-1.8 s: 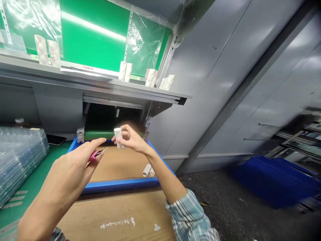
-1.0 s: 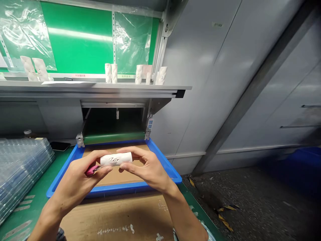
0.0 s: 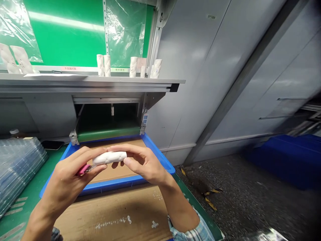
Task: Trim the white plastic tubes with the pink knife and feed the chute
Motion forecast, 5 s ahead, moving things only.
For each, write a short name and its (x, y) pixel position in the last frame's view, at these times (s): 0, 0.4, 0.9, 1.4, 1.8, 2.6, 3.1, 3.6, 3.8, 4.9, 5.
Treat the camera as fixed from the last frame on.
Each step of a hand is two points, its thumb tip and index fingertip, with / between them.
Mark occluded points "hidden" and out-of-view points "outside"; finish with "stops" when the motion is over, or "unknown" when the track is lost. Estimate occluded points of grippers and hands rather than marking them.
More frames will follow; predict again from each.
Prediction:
pink knife: (84, 170) (85, 173) (84, 174) (89, 163) (75, 167) (72, 174) (74, 169) (87, 167) stops
white plastic tube: (109, 158) (111, 159) (111, 159) (113, 154) (115, 154) (114, 158) (116, 157) (111, 155) stops
left hand: (104, 166)/(107, 152) (104, 167)/(108, 152) (104, 168)/(108, 153) (101, 162)/(98, 147) (100, 160)/(103, 148) (107, 163)/(105, 152) (109, 162)/(107, 151) (107, 160)/(107, 151) (107, 162)/(106, 153) stops
right hand: (121, 161)/(109, 150) (125, 161)/(110, 153) (126, 159)/(110, 153) (118, 159)/(113, 149) (118, 157)/(113, 149) (118, 161)/(112, 154) (119, 160)/(113, 153) (116, 164)/(112, 142) stops

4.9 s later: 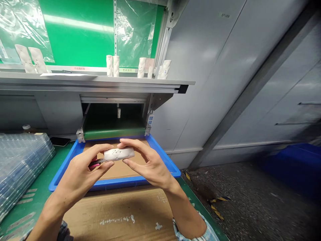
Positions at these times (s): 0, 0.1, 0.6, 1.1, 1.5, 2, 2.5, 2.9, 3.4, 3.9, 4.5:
pink knife: (95, 164) (95, 164) (95, 165) (95, 164) (98, 167) (102, 170) (106, 161) (106, 163) (107, 164) (108, 164) (109, 163)
white plastic tube: (119, 155) (120, 155) (120, 155) (115, 156) (115, 157) (117, 159) (120, 159) stops
left hand: (111, 160)/(111, 150) (111, 160)/(111, 151) (109, 161)/(110, 153) (110, 159)/(110, 154) (108, 159)/(111, 155) (115, 163)/(116, 151) (116, 165)/(109, 165) (117, 166)/(106, 170) (115, 166)/(106, 171) stops
right hand: (124, 160)/(120, 140) (124, 159)/(120, 140) (124, 160)/(121, 136) (125, 159)/(114, 158) (126, 158)/(115, 157) (117, 162)/(115, 150) (125, 163)/(113, 155) (126, 166)/(112, 158) (123, 165)/(110, 156) (120, 166)/(115, 153) (119, 160)/(121, 155)

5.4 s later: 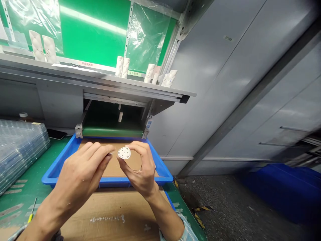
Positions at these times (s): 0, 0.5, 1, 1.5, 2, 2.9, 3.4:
pink knife: (108, 154) (99, 154) (111, 155) (112, 154) (82, 164) (102, 159) (97, 169)
white plastic tube: (124, 153) (122, 154) (121, 154) (120, 154) (119, 154) (121, 155) (120, 160)
left hand: (111, 158)/(114, 152) (111, 159)/(119, 148) (110, 158)/(119, 149) (110, 158)/(117, 149) (111, 160)/(114, 150) (117, 160)/(115, 146) (117, 164)/(115, 162)
right hand: (121, 155)/(126, 148) (122, 155)/(122, 145) (123, 155)/(120, 146) (122, 155)/(120, 145) (123, 152)/(119, 145) (119, 155)/(124, 147) (116, 165)/(126, 152)

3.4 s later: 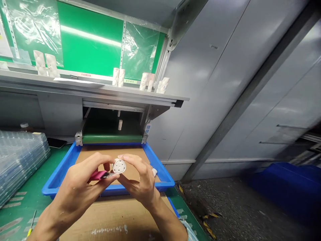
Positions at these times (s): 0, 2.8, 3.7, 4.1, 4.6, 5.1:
pink knife: (98, 176) (125, 142) (94, 165) (97, 168) stops
white plastic tube: (120, 125) (135, 144) (119, 157) stops
left hand: (117, 170)/(115, 168) (139, 145)/(136, 139) (113, 164)/(114, 154) stops

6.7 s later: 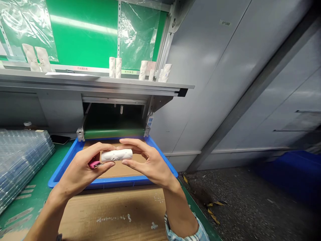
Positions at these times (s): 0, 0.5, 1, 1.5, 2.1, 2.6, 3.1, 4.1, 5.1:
pink knife: (94, 164) (92, 165) (98, 159) (102, 156) (105, 159) (107, 159) (108, 160) (103, 161) (107, 163)
left hand: (111, 161)/(114, 151) (110, 163)/(112, 151) (114, 159)/(104, 151) (112, 157)/(102, 162) (115, 159)/(101, 166) (114, 160)/(101, 169) (114, 161)/(103, 170) (114, 162)/(102, 166) (113, 163)/(105, 167)
right hand: (120, 163)/(119, 141) (123, 162)/(119, 136) (110, 162)/(110, 152) (120, 161)/(114, 148) (117, 159)/(115, 150) (117, 157)/(116, 151) (119, 155)/(118, 152) (118, 164)/(108, 154) (118, 162)/(110, 154)

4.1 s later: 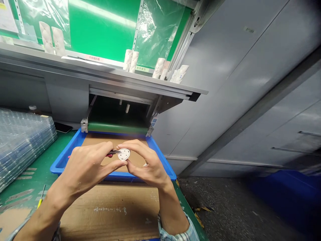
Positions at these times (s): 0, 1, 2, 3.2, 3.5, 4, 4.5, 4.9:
pink knife: (111, 153) (114, 156) (112, 142) hidden hidden (111, 154) (115, 153) (114, 153)
left hand: (124, 156)/(109, 159) (122, 157)/(111, 160) (112, 147)/(119, 135) (116, 154)/(126, 143) (115, 152)/(126, 143) (115, 154)/(125, 143) (112, 155)/(124, 145) (109, 154)/(122, 146)
right hand: (125, 159)/(118, 148) (125, 157)/(120, 148) (125, 154)/(129, 144) (125, 152)/(129, 145) (125, 152)/(128, 145) (128, 156)/(127, 143) (128, 158)/(125, 146) (128, 157)/(124, 147)

